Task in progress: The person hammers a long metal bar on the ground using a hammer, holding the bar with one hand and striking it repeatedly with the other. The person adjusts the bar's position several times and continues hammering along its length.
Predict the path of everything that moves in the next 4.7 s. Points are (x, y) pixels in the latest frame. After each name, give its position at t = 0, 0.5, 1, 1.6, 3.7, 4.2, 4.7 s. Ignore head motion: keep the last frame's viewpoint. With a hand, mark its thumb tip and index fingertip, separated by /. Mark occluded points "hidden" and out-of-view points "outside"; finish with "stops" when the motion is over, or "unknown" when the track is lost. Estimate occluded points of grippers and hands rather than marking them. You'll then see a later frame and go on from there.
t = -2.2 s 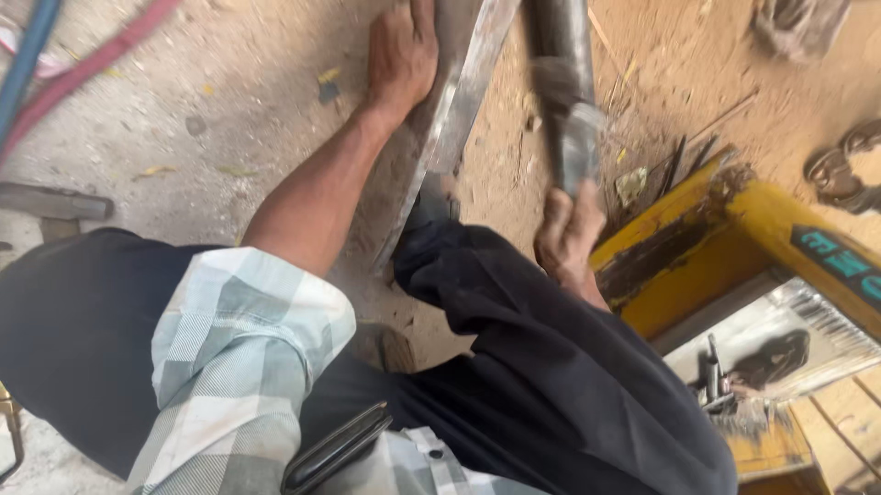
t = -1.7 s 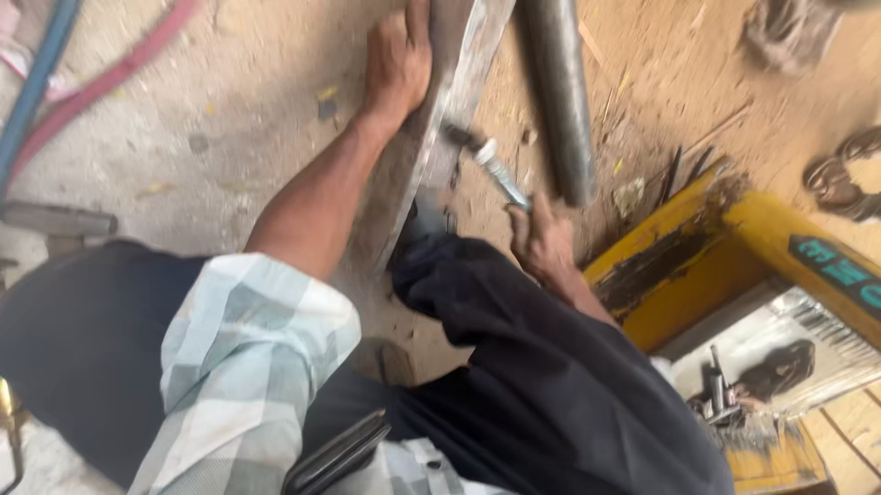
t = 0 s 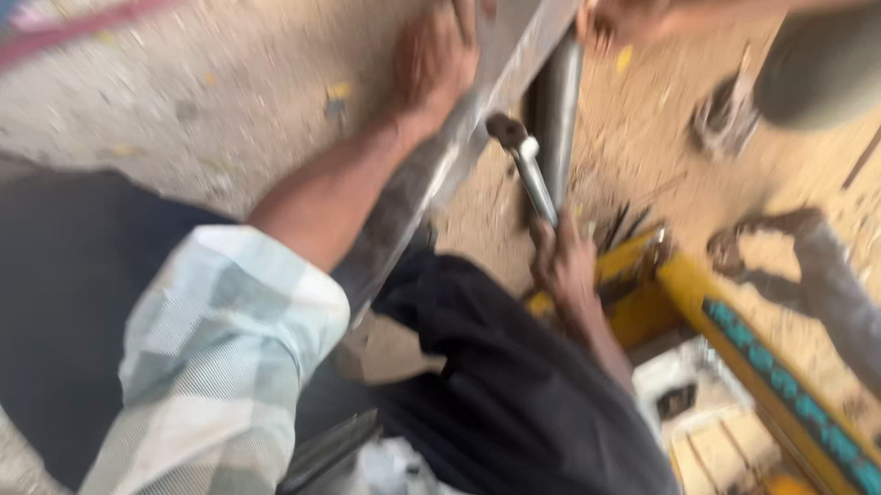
steel-handled hammer: (530, 168) (557, 165) (487, 229) (572, 161) (497, 170) (532, 172) (493, 209)
long metal bar: (475, 131) (462, 132) (463, 129) (464, 125) hidden (447, 138) (448, 140)
right hand: (553, 224)/(557, 226) (540, 227)/(551, 213) (532, 229)/(525, 230) (563, 220)/(559, 217) (537, 230)/(542, 217) (523, 221)/(530, 211) (498, 229)/(498, 230)

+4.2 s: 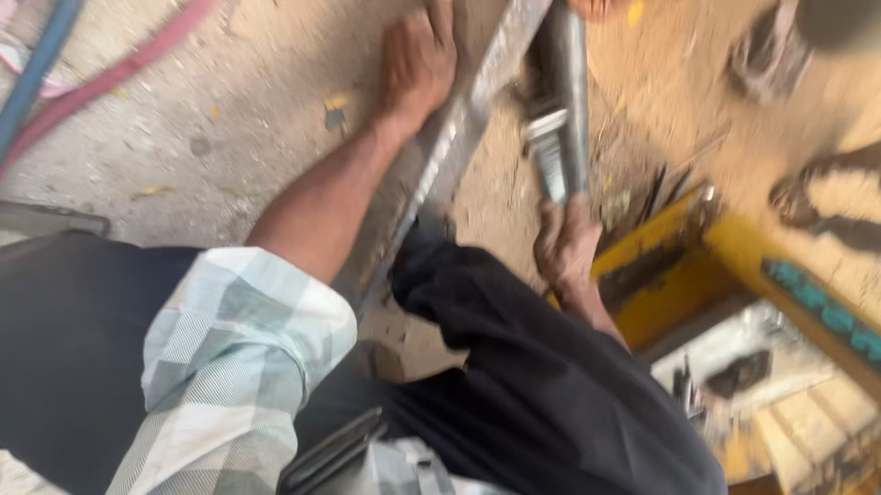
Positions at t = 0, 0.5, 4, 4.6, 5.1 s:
steel-handled hammer: (548, 148) (513, 193) (609, 194) (572, 115) (693, 248)
right hand: (544, 202)/(552, 189) (521, 214)/(521, 215) (556, 213)/(556, 206) (582, 189)/(584, 185) (585, 219)/(568, 209)

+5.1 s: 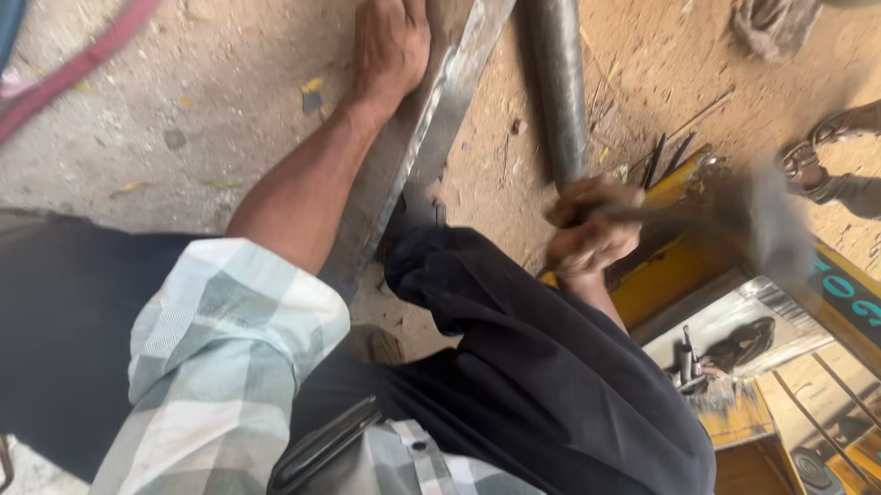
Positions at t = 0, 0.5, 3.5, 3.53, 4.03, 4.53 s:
steel-handled hammer: (695, 217) (501, 112) (754, 241) (759, 265) (535, 142) (513, 118)
right hand: (580, 192)/(563, 182) (520, 175)/(531, 177) (614, 196)/(614, 184) (612, 192)/(607, 184) (565, 176)/(556, 179) (533, 182)/(541, 179)

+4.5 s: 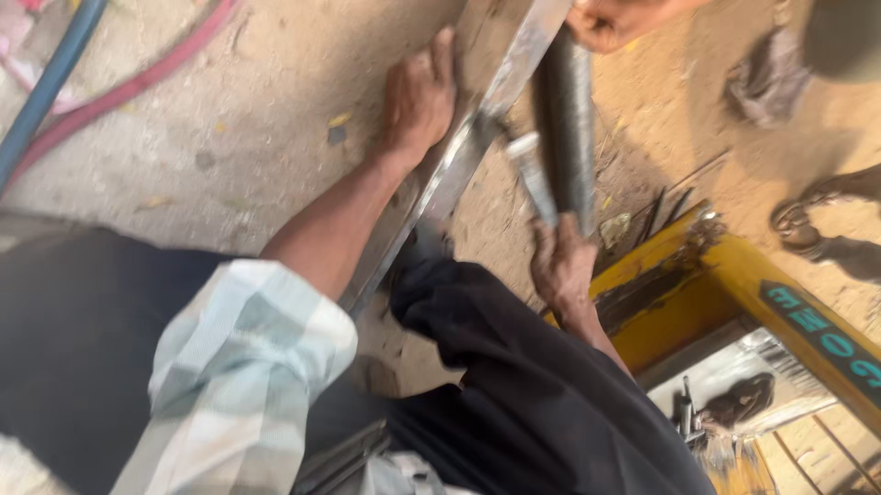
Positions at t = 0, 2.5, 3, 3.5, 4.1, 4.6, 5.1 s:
steel-handled hammer: (526, 165) (529, 189) (557, 179) (765, 324) (522, 173) (700, 194) (764, 270)
long metal bar: (468, 142) (468, 166) (464, 154) (462, 164) (470, 148) (464, 149) (465, 143)
left hand: (445, 46)/(440, 60) (459, 51)/(459, 68) (456, 53)/(454, 52) (453, 63)/(448, 77) (447, 42)/(444, 79) (435, 50)/(432, 102) (437, 52)/(435, 105)
right hand: (542, 225)/(549, 223) (563, 231)/(568, 229) (568, 254)/(565, 258) (639, 266)/(660, 243) (546, 222)/(554, 222) (610, 231)/(608, 227) (641, 222)/(661, 241)

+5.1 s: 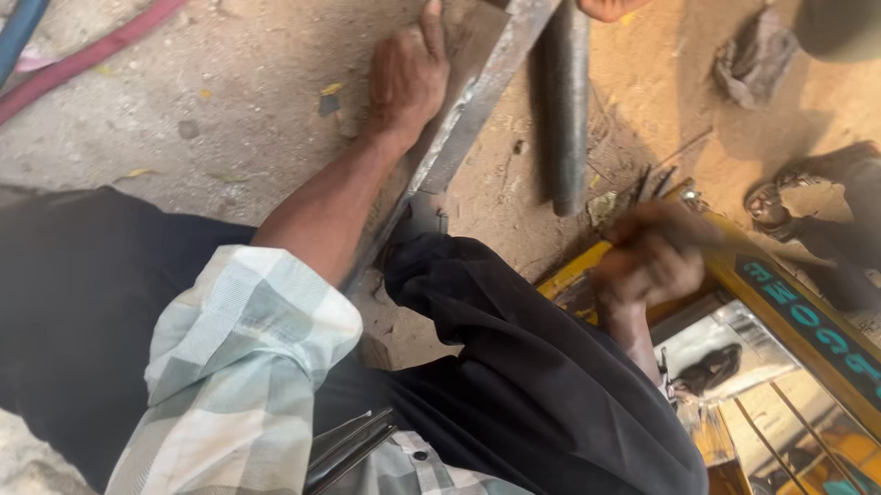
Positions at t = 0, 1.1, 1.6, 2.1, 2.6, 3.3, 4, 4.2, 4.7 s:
steel-handled hammer: (757, 247) (513, 115) (533, 112) (755, 256) (538, 107) (699, 171) (691, 152) (506, 117) (579, 121)
long metal bar: (461, 115) (458, 117) (461, 109) (456, 121) (457, 121) (447, 120) (440, 126) stops
left hand: (434, 14)/(429, 73) (418, 22)/(415, 47) (419, 6)/(416, 70) (424, 47)/(421, 93) (425, 45)/(424, 85) (414, 45)/(407, 100) (410, 51)/(409, 104) stops
right hand: (638, 199)/(657, 219) (535, 188)/(535, 190) (573, 171)/(582, 166) (635, 222)/(611, 209) (554, 170)/(563, 172) (585, 169)/(574, 169) (594, 200)/(575, 187) (546, 179)/(549, 180) (557, 194)/(551, 193)

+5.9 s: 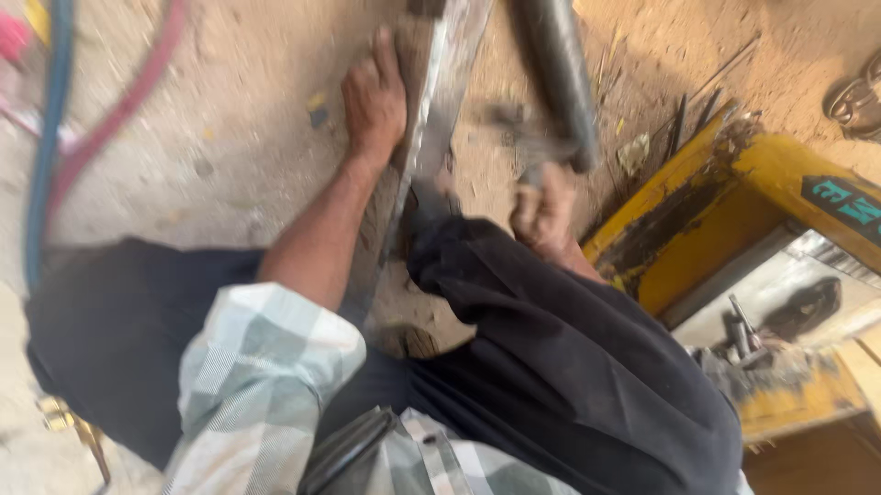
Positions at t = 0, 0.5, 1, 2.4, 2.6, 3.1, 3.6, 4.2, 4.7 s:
steel-handled hammer: (530, 148) (641, 237) (539, 33) (625, 86) (595, 80) (585, 106) (609, 154) (619, 101) (553, 151)
long metal bar: (434, 110) (438, 106) (445, 90) (417, 97) (423, 106) (445, 111) (457, 115) (465, 99) (455, 105)
left hand: (384, 38)/(392, 94) (396, 31)/(396, 91) (395, 28)/(397, 88) outside/(379, 8) outside/(381, 19) (402, 14)/(413, 70) (416, 24)/(418, 45) (414, 16)/(418, 48) (406, 14)/(409, 45)
right hand: (534, 173)/(532, 173) (548, 149)/(551, 135) (550, 120)/(558, 128) (605, 163)/(582, 165) (578, 171)/(562, 180) (583, 182)/(585, 179) (572, 191)/(578, 191) (586, 164)/(583, 162) (547, 167)/(557, 173)

